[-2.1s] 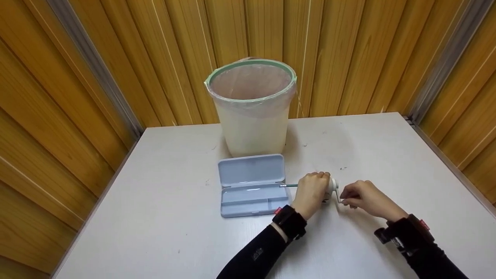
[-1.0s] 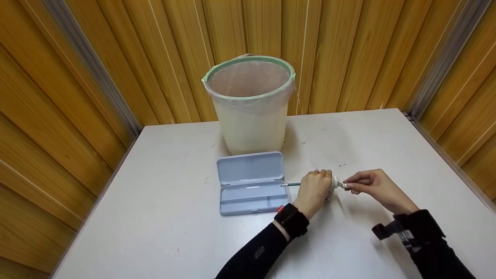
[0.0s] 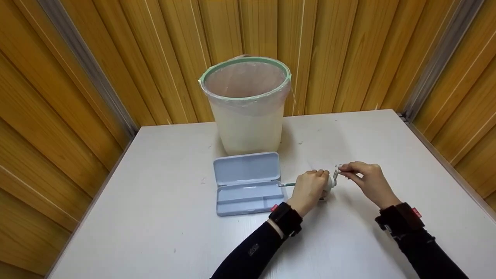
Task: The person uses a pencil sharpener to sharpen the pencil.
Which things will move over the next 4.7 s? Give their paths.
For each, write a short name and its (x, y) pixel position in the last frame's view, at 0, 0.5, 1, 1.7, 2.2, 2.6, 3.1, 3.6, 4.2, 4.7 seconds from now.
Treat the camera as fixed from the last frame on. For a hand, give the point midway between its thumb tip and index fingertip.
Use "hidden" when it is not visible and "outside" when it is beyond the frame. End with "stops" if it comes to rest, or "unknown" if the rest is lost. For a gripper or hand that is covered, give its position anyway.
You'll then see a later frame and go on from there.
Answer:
right hand: (345, 175) (342, 172) (337, 170) (333, 176) (335, 179) (337, 188) (336, 195) (339, 200) (343, 204) (347, 202)

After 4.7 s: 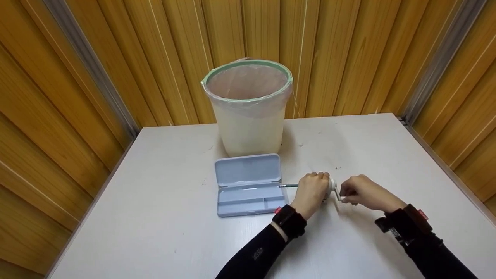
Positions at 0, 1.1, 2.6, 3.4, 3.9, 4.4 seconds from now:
right hand: (347, 204) (345, 179) (341, 194) (342, 205) (346, 205) (347, 203)

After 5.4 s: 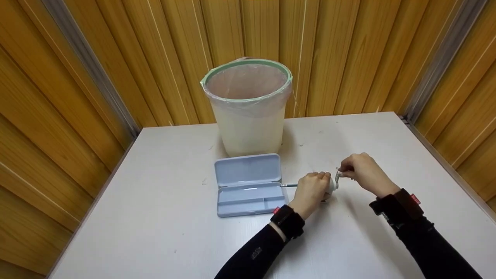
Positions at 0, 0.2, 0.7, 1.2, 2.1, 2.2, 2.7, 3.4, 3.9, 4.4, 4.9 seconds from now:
right hand: (344, 178) (344, 177) (339, 172) (337, 182) (343, 207) (343, 207) (345, 206) (345, 202) (346, 197) (344, 175) (340, 172)

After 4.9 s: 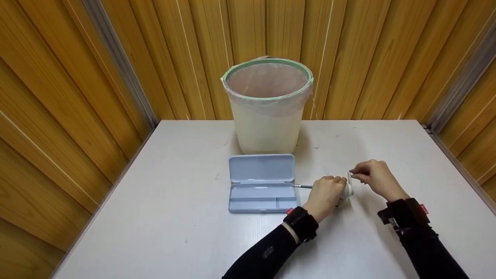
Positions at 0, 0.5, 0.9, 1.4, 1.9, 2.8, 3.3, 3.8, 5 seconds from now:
right hand: (356, 178) (353, 198) (355, 208) (356, 213) (357, 213) (363, 193) (360, 181) (351, 189) (357, 212)

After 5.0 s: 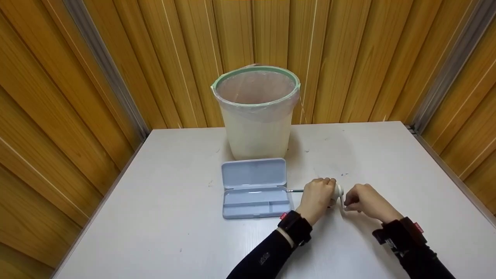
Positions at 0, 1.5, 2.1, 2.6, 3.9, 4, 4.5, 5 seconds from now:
right hand: (348, 212) (348, 179) (345, 179) (342, 187) (351, 201) (351, 198) (349, 184) (343, 179)

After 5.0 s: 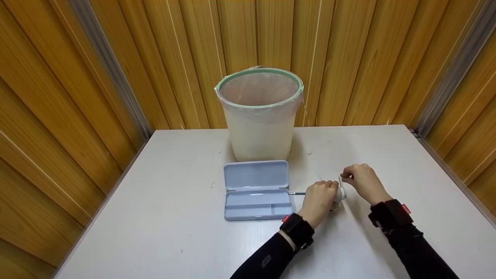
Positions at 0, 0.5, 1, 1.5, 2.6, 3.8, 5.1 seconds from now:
teal pencil: (303, 194) (303, 194) (303, 194) (303, 194) (310, 193) (282, 185) (262, 179)
white hand-crank pencil sharpener: (336, 198) (336, 198) (336, 197) (335, 198) (325, 199) stops
left hand: (339, 197) (338, 196) (339, 197) (339, 196) (314, 199) (284, 192) (266, 186)
right hand: (346, 182) (345, 199) (345, 204) (343, 205) (325, 196) stops

